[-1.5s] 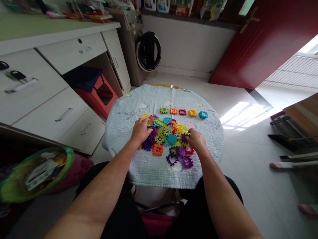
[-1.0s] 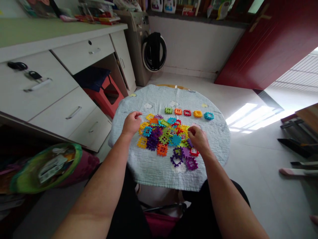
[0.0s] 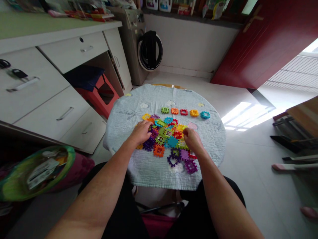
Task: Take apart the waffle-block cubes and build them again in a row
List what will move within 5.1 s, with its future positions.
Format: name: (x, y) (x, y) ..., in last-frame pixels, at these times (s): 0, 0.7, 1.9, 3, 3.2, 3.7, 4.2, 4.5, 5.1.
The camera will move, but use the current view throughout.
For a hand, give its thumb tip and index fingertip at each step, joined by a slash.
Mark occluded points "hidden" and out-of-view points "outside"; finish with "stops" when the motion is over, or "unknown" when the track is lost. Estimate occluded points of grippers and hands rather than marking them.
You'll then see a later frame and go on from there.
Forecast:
dark purple solid waffle tile: hidden hidden (193, 144) (192, 133) (191, 132) (186, 133) (178, 140) (164, 143) (150, 141)
left hand: (150, 132)/(153, 126) (158, 132)/(161, 130) (150, 129)/(152, 126) (143, 123)/(146, 120) (147, 127)/(148, 126) (150, 140)/(150, 138) (149, 135)/(150, 134) (142, 125)/(144, 124) (144, 124)/(147, 123)
right hand: (187, 135)/(183, 134) (185, 141)/(183, 139) (194, 151)/(193, 142) (189, 137)/(191, 130) (188, 137)/(189, 129) (183, 138)/(183, 129) (177, 145)/(175, 136) (163, 148)/(163, 138) (151, 147)/(152, 138)

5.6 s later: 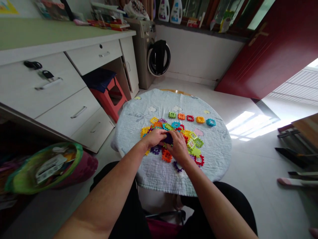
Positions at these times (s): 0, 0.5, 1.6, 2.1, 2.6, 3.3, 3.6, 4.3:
dark purple solid waffle tile: (168, 138) (166, 127) (161, 112) stops
dark purple waffle frame tiles: (178, 166) (178, 166) (178, 166) (178, 166) (178, 166) (178, 166) (179, 164) (174, 150)
left hand: (170, 137)/(172, 135) (167, 129)/(167, 124) (154, 115)/(152, 113) (154, 116)/(153, 114) (155, 131)/(160, 131) (157, 150)/(161, 142) (158, 147)/(159, 144) (170, 144)/(172, 137)
right hand: (169, 144)/(166, 133) (166, 133)/(165, 122) (162, 117)/(162, 112) (165, 115)/(166, 106) (185, 143)/(183, 134) (186, 149)/(185, 150) (181, 162)/(182, 158) (178, 151)/(177, 150)

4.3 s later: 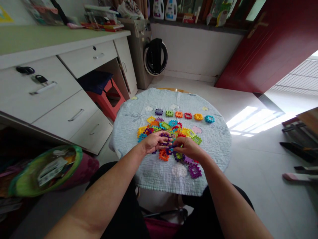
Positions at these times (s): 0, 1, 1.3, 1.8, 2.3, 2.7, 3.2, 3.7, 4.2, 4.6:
dark purple waffle frame tiles: (170, 149) (169, 142) (169, 140) (170, 137) (171, 137) (170, 136) (168, 128) (160, 110) stops
left hand: (166, 143)/(168, 135) (169, 136)/(174, 139) (167, 130)/(175, 136) (169, 131)/(176, 134) (169, 136)/(173, 136) (171, 137)/(174, 136) (170, 133)/(171, 126) (157, 114)/(160, 108) (157, 116)/(160, 112) (158, 116)/(161, 112)
right hand: (174, 149)/(173, 149) (173, 138)/(171, 137) (172, 137)/(171, 137) (168, 143)/(168, 131) (168, 143)/(167, 130) (167, 145)/(167, 130) (171, 141)/(171, 127) (180, 138)/(177, 132) stops

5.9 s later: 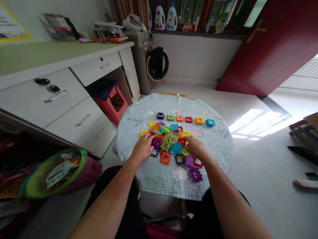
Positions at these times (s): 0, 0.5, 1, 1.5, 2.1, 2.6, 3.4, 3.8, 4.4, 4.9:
left hand: (152, 146)/(155, 137) (160, 144)/(164, 138) (153, 141)/(157, 139) (157, 143)/(161, 142) (160, 143)/(165, 139) (160, 141)/(163, 137) (159, 135)/(163, 134) (157, 135)/(161, 133) (161, 137)/(163, 135) (161, 138)/(164, 136)
right hand: (186, 146)/(182, 142) (177, 148)/(174, 138) (185, 147)/(182, 142) (195, 142)/(192, 139) (181, 146)/(176, 141) (186, 146)/(181, 146) (199, 140)/(194, 136) (194, 142)/(191, 139) (196, 141)/(195, 140) (191, 145)/(190, 138)

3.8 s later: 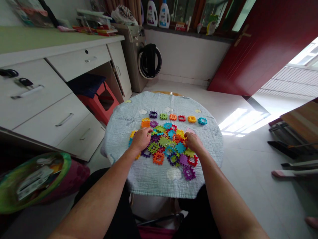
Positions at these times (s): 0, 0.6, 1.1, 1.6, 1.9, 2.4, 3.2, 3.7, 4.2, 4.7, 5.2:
red waffle tile: hidden (185, 142) (183, 140) (184, 139) (181, 136) (182, 132) (185, 137) (178, 140) (184, 135) (178, 141) (178, 141)
left hand: (150, 134)/(153, 132) (153, 137)/(156, 134) (154, 137)/(157, 135) (154, 138)/(158, 136) (155, 138)/(158, 137) (166, 150)/(171, 142) (180, 160)/(179, 150) (180, 159)/(176, 152) (182, 160)/(184, 149) (175, 158)/(177, 152) (164, 149)/(166, 144)
right hand: (187, 141)/(184, 138) (189, 140)/(188, 139) (184, 144)/(184, 136) (184, 144)/(185, 138) (178, 141)/(180, 137) (178, 137)/(178, 131) (184, 142)/(181, 133) (179, 145)/(175, 137) (183, 139)/(182, 129) (180, 145)/(176, 136) (178, 145)/(177, 138)

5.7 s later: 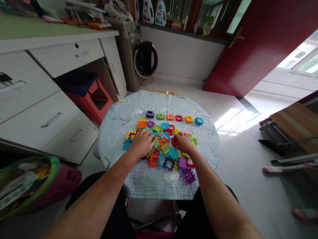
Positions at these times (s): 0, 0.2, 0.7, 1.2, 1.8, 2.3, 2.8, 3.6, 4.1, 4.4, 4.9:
red waffle tile: (175, 141) (175, 142) (176, 139) (182, 120) (178, 117) stops
turquoise solid waffle tile: (173, 153) (173, 153) (173, 153) (173, 153) (173, 153) (173, 153) (173, 153) (173, 153) (173, 153) (174, 148) (174, 140)
left hand: (153, 143)/(154, 138) (154, 144)/(155, 139) (153, 144)/(155, 139) (153, 143)/(155, 138) (153, 142)/(155, 137) (152, 141)/(153, 136) (143, 135)/(140, 128) (139, 136)/(137, 131) (132, 138)/(131, 133) (142, 140)/(145, 136) (162, 150)/(164, 144)
right hand: (175, 145)/(174, 139) (175, 146)/(175, 139) (177, 144)/(176, 136) (183, 125)/(182, 118) (179, 122)/(178, 116) (181, 120)/(180, 111) (194, 148)/(194, 143) (188, 151)/(186, 148) (171, 158)/(174, 148) (174, 153)/(173, 144) (172, 146)/(172, 137)

